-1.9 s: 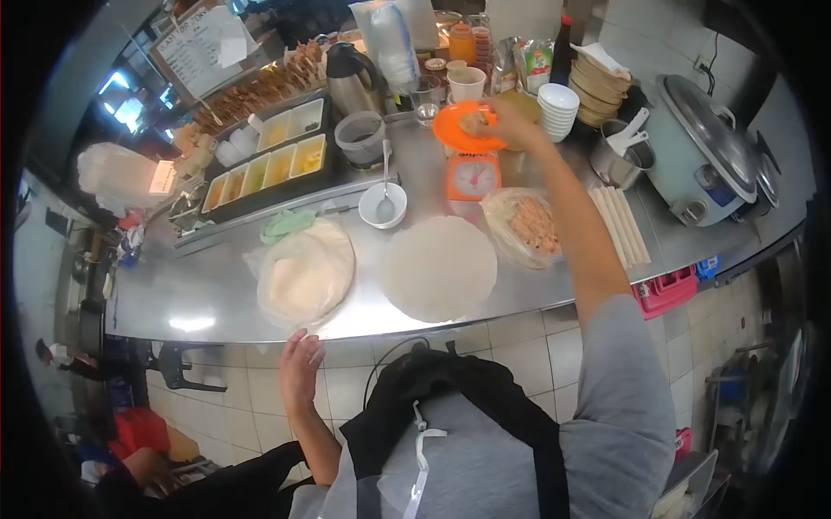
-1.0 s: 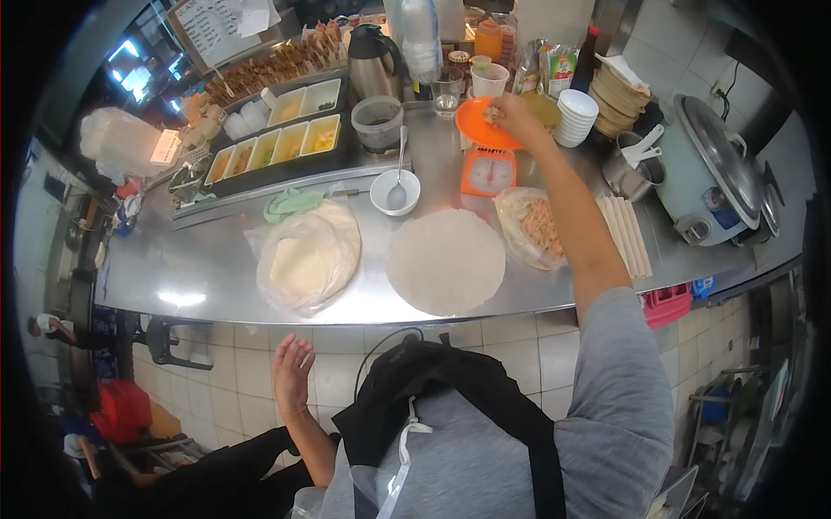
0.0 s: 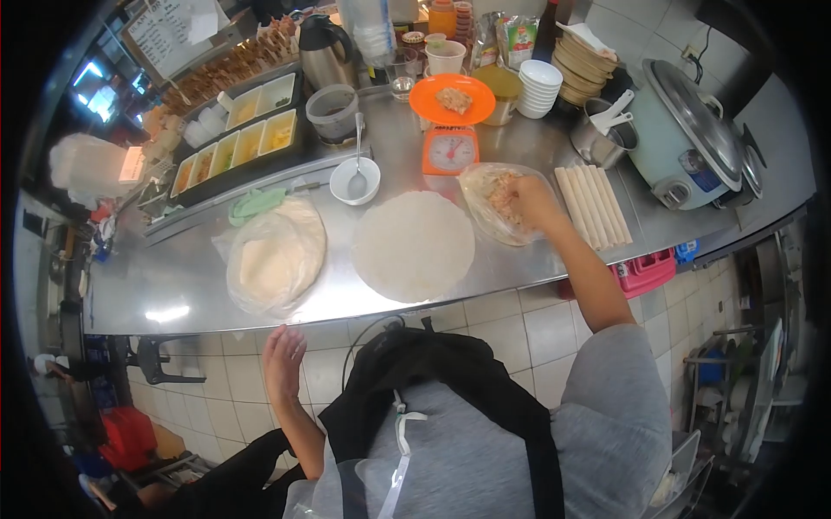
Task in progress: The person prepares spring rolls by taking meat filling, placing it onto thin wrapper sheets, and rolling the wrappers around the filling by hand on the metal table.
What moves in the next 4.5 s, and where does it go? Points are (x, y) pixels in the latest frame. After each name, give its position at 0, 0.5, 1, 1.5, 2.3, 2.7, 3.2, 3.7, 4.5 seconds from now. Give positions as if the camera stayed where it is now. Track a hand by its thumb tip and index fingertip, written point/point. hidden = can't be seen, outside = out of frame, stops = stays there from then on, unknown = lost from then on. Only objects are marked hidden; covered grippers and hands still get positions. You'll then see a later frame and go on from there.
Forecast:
portion of meat filling: (453, 99) (453, 99) (453, 99) (453, 99) (468, 81) (424, 227) (411, 263) (402, 263) (397, 266)
left hand: (284, 336)/(285, 325) (277, 340)/(276, 330) (272, 340)/(271, 330) (269, 348)/(268, 339) (265, 356)/(264, 347) (341, 287)/(336, 271) (413, 275)/(407, 255) (399, 274)/(394, 245) (389, 274)/(386, 250)
right hand: (513, 203)/(510, 197) (517, 191)/(515, 183) (457, 90)/(457, 91) (466, 80)/(464, 69) (459, 81)/(456, 75) (426, 237)/(421, 228) (420, 274)/(413, 258) (412, 268)/(409, 259) (401, 265)/(402, 261)

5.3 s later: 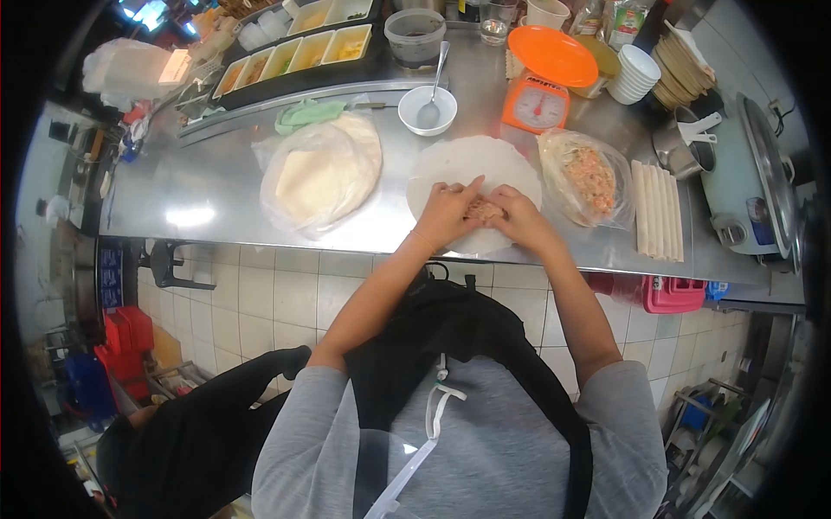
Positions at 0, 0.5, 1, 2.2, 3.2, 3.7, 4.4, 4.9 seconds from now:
portion of meat filling: (482, 210) (492, 210) (475, 210) (453, 212) (453, 210) (480, 211) (493, 212) (499, 212)
left hand: (480, 218)/(484, 179) (485, 220)/(487, 207) (453, 221)/(453, 178) (449, 223)/(450, 195) (448, 219)/(448, 190) (482, 222)/(482, 183) (502, 219)/(506, 183) (503, 218)/(504, 210)
right hand: (489, 224)/(484, 199) (502, 222)/(502, 207) (501, 222)/(503, 201) (464, 209)/(463, 206) (471, 214)/(471, 209) (490, 208)/(491, 205) (510, 219)/(507, 205) (523, 221)/(520, 208)

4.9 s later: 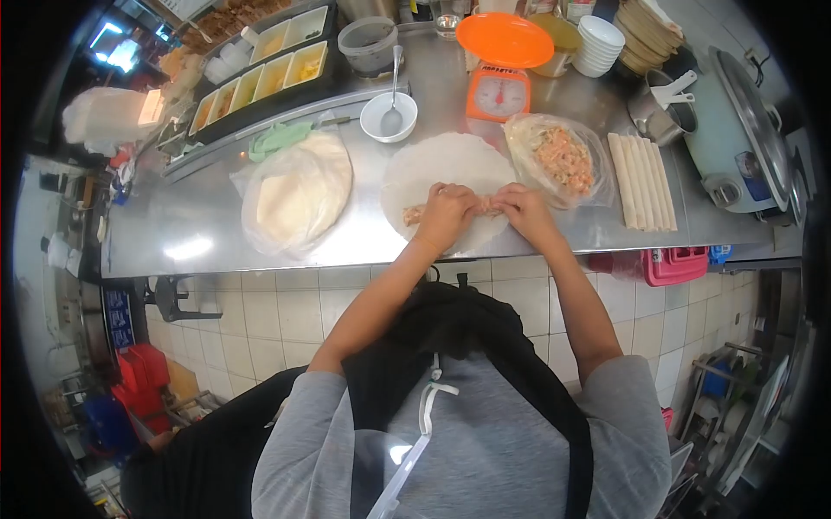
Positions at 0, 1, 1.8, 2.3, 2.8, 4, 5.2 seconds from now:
portion of meat filling: (473, 208) (473, 207) (441, 212) (431, 213) (436, 212) (465, 209) (452, 210)
left hand: (477, 213)/(476, 205) (460, 209)/(456, 174) (420, 225)/(417, 189) (409, 220)/(408, 209) (430, 222)/(423, 195) (469, 217)/(464, 181) (500, 212)/(501, 199)
right hand: (497, 213)/(493, 200) (494, 206)/(491, 193) (429, 222)/(429, 210) (421, 216)/(423, 214) (448, 211)/(449, 209) (478, 203)/(479, 200) (513, 204)/(508, 191)

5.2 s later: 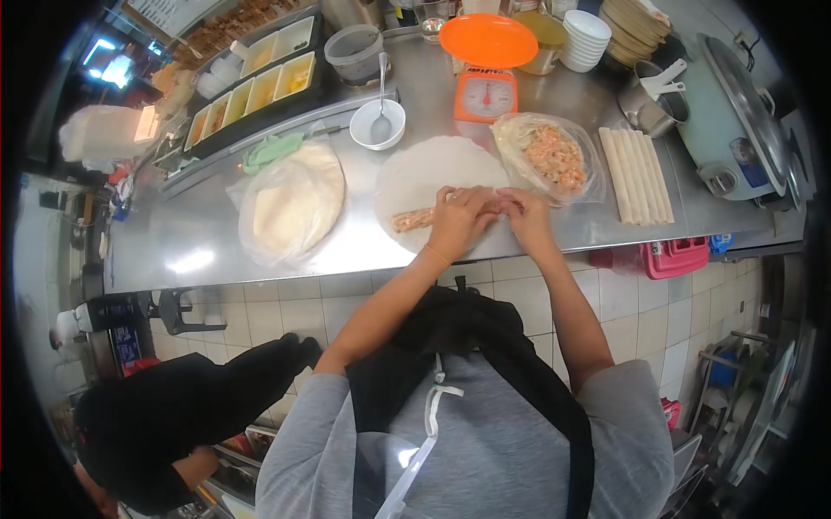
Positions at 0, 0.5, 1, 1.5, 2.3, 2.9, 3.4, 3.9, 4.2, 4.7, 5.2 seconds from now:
left hand: (491, 213)/(492, 201) (400, 238)/(386, 197) (415, 226)/(406, 191) (395, 185)/(387, 167) (424, 260)/(428, 250) (417, 201)/(417, 194) (417, 208)/(425, 201) (420, 220)/(427, 207) (402, 218)/(405, 212) (396, 224)/(400, 217) (398, 231)/(401, 225)
right hand: (504, 205)/(499, 192) (482, 219)/(479, 199) (444, 218)/(445, 206) (448, 162)/(457, 151) (479, 243)/(468, 240) (431, 222)/(430, 205) (420, 231)/(423, 199) (421, 241)/(423, 205) (407, 239)/(409, 221) (407, 242)/(403, 226) (414, 240)/(408, 223)

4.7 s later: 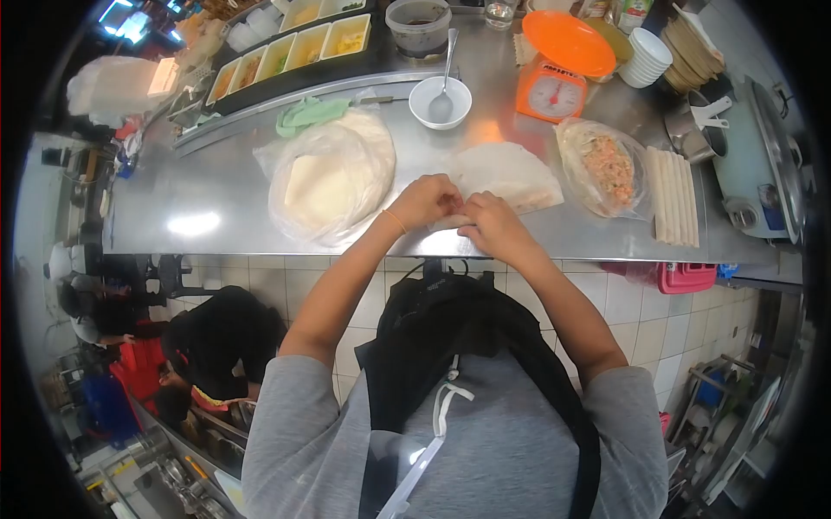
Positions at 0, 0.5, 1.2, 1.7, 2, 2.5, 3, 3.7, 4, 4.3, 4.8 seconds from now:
thin round spring roll wrapper: (493, 183) (495, 184) (498, 189) (498, 191) stops
left hand: (452, 211)/(456, 204) (452, 219)/(455, 212) (497, 212)/(501, 205) (503, 212)/(499, 206) (513, 211)/(501, 204) (526, 207)/(500, 196) (521, 179)/(496, 194) (479, 186)/(471, 210) (477, 247)/(467, 224) (465, 255)/(472, 223) (479, 215)/(481, 204)
right hand: (463, 232)/(460, 215) (472, 231)/(467, 212) (526, 224)/(520, 210) (542, 225)/(536, 211) (540, 225)/(536, 211) (582, 206)/(579, 185) (548, 224)/(543, 206) (511, 237)/(512, 215) (525, 230)/(536, 208) (503, 235)/(512, 216) (548, 209)/(546, 201)

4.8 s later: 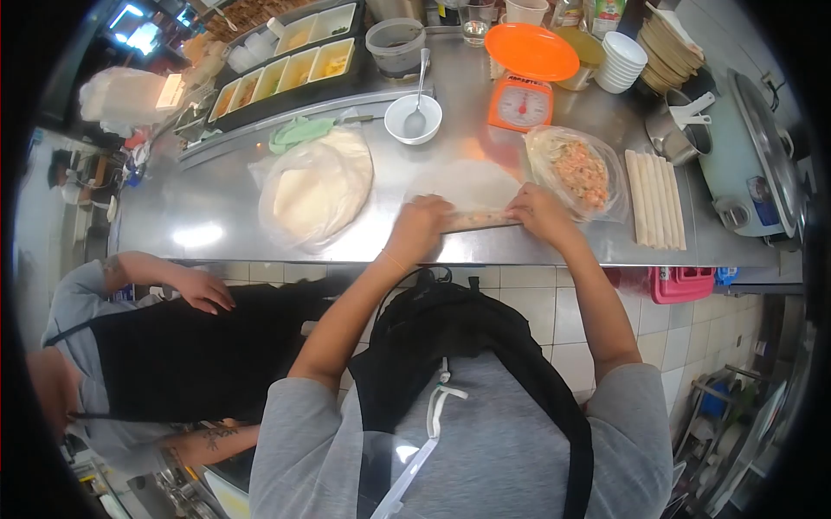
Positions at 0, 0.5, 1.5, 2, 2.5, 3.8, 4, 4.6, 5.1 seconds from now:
thin round spring roll wrapper: (469, 201) (467, 205) (468, 197) (450, 197) (455, 201) (462, 200) (467, 200) (464, 200) (470, 196)
left hand: (445, 222)/(448, 212) (458, 233)/(465, 223) (453, 215)/(456, 202) (459, 236)/(451, 201) (449, 247)/(436, 210) (451, 243)/(432, 205) stops
right hand: (514, 215)/(512, 208) (483, 234)/(480, 223) (484, 217)/(478, 205) (402, 146)/(414, 137) (436, 186)/(432, 171) (442, 194)/(461, 173) (406, 149)/(420, 138) (431, 202)/(447, 177) (398, 144)/(420, 134)

